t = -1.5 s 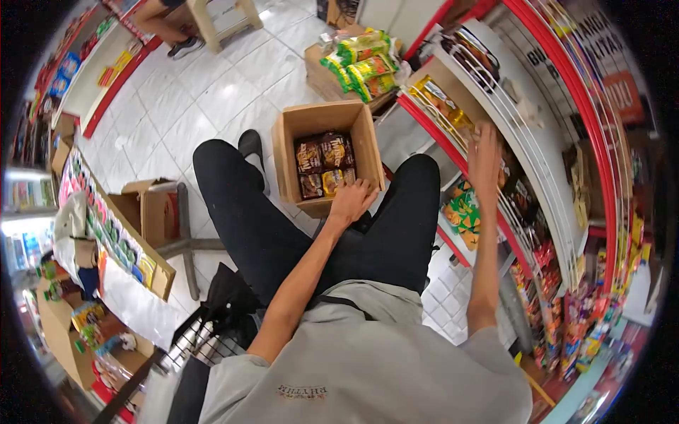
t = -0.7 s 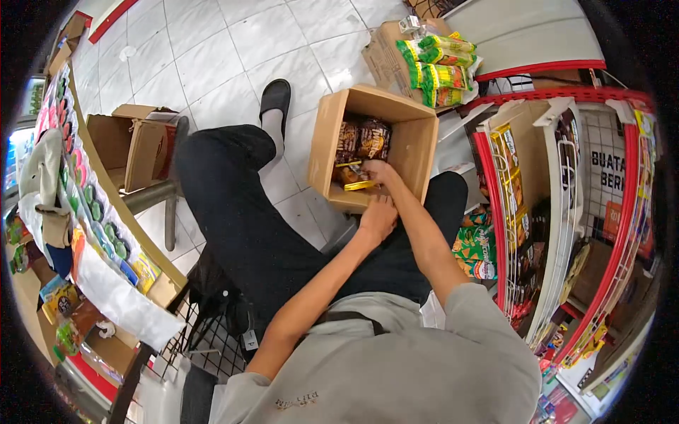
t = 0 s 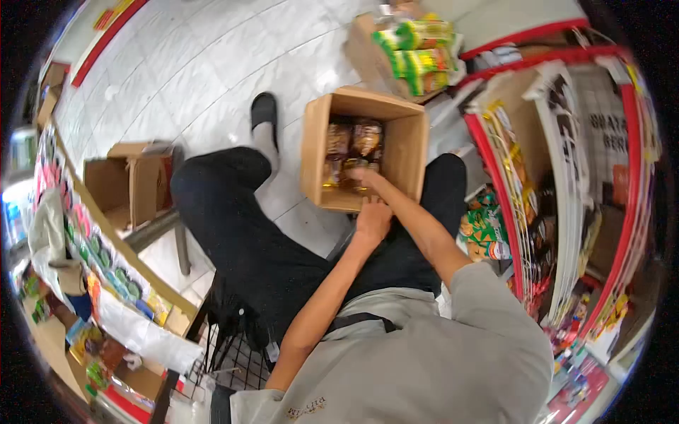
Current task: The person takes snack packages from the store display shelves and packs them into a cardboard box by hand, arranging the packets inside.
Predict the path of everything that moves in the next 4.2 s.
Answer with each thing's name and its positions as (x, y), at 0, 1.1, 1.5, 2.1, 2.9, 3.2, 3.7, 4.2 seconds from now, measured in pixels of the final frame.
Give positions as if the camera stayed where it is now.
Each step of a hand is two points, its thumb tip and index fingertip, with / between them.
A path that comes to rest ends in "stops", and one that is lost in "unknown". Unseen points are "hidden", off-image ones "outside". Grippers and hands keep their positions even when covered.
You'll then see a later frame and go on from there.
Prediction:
open cardboard box: (364, 151) (378, 161) (366, 158) (363, 156) (361, 153) (361, 152) (362, 155) (357, 150)
yellow snack packet: (517, 170) (525, 173) (522, 166) (532, 168) (361, 174) (352, 178) stops
left hand: (386, 217)/(387, 210) (407, 220)/(404, 204) (399, 218)/(395, 204) (399, 221)/(396, 203) (393, 221)/(395, 204) (394, 215)/(393, 202) (394, 222)/(393, 207) (392, 210)/(396, 196)
right hand: (339, 173)/(335, 176) (523, 177)/(536, 165) (515, 174)/(526, 162) (536, 191)/(545, 183) (370, 171)/(374, 165) (352, 179)/(358, 177) (351, 175)/(353, 176) (360, 171)/(364, 173)

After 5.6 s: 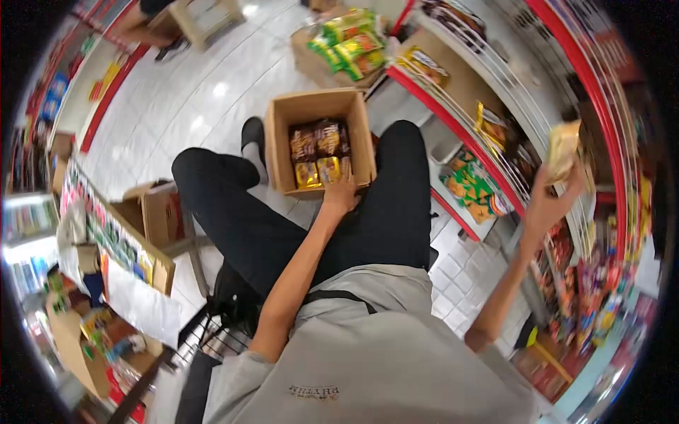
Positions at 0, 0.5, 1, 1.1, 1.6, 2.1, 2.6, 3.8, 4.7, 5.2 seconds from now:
open cardboard box: (319, 143) (316, 141) (321, 143) (320, 145) (321, 137) (331, 136) (326, 135) (319, 142) (322, 135) (334, 140)
cream wafer packet: (562, 149) (342, 168) (347, 162) (349, 161) hidden hidden hidden hidden hidden hidden
cream wafer packet: hidden hidden hidden hidden hidden (590, 149) (588, 147) (344, 166) stops
left hand: (354, 196)/(347, 178) (331, 194)/(315, 183) (343, 198)/(334, 183) (343, 200)/(335, 183) (367, 183)/(358, 173) (379, 190)/(363, 165) (370, 179)/(363, 155) (378, 214)/(375, 191) (387, 187)/(380, 178) (391, 197)/(384, 176)
right hand: (547, 161)/(575, 154) (336, 167)/(339, 159) (339, 175)/(347, 169) (339, 172)/(346, 170) (343, 149)/(345, 145) (580, 151)/(591, 149) (577, 140)/(593, 138) (346, 177)/(349, 163) (397, 168)/(402, 154) (587, 200)/(595, 195)

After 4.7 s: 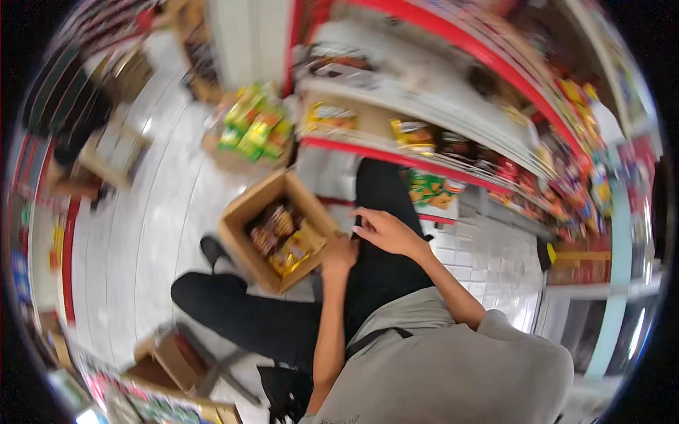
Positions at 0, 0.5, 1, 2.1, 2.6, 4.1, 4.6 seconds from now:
cream wafer packet: hidden (536, 119) (506, 98) (295, 231) (282, 202) (306, 209) (306, 209)
cream wafer packet: hidden hidden hidden hidden hidden (509, 106) (515, 123)
left hand: (357, 242)/(347, 236) (364, 244)/(348, 230) (359, 239)/(349, 226) (368, 255)/(354, 241) (363, 253)/(351, 239) (360, 243)/(352, 231) (358, 243)/(350, 232)
right hand: (359, 229)/(355, 214) (526, 145)/(530, 135) (499, 102)/(510, 90) (306, 240)/(300, 236) (299, 219)/(293, 215) (499, 109)/(512, 103) (504, 123)/(518, 109)

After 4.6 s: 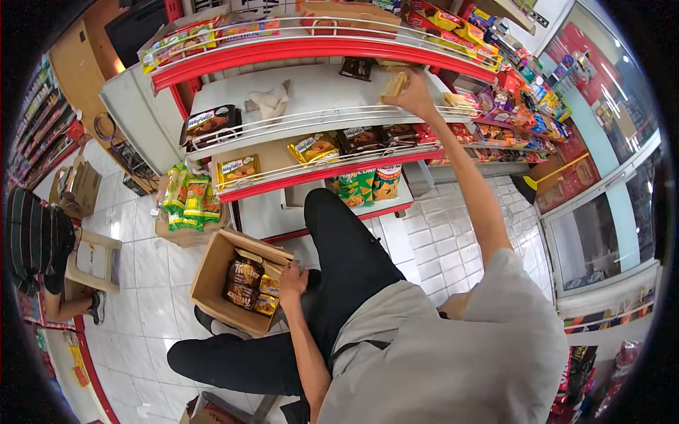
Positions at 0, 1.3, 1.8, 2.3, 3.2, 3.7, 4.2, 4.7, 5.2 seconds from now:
cream wafer packet: (395, 87) (237, 270) (244, 255) (252, 261) (252, 261) (252, 261) (252, 261) (252, 261) hidden
cream wafer packet: hidden hidden hidden (384, 63) (382, 64) (382, 65) (298, 162) (252, 274) (270, 274)
left hand: (305, 267)/(296, 261) (304, 266)/(291, 259) (297, 269)/(288, 261) (305, 260)/(297, 259) (301, 265)/(297, 267) (300, 265)/(297, 265) (309, 271)/(302, 270) (312, 281)/(301, 274) (311, 282)/(299, 271)
right hand: (382, 94)/(392, 73) (241, 274)/(228, 258) (255, 262)/(242, 256) (278, 218)/(273, 211) (381, 68)/(381, 53) (390, 74)/(386, 68) (320, 190)/(304, 191) (259, 276)/(252, 278) (284, 281)/(279, 276)

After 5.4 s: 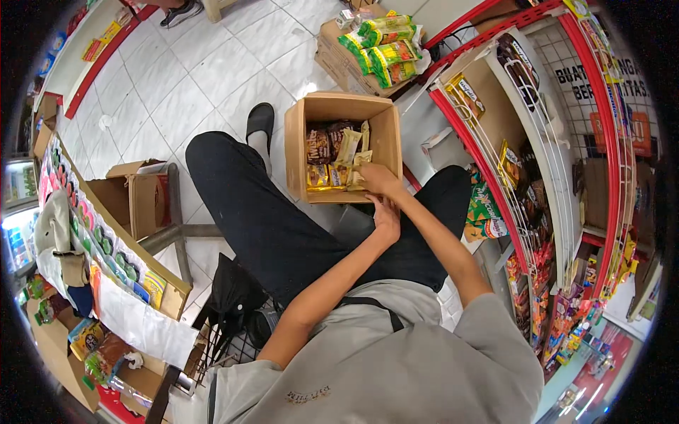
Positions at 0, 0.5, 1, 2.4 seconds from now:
right hand: (358, 184)/(359, 174) (345, 161)/(342, 147) (358, 151)/(350, 142) (365, 170)/(365, 170)

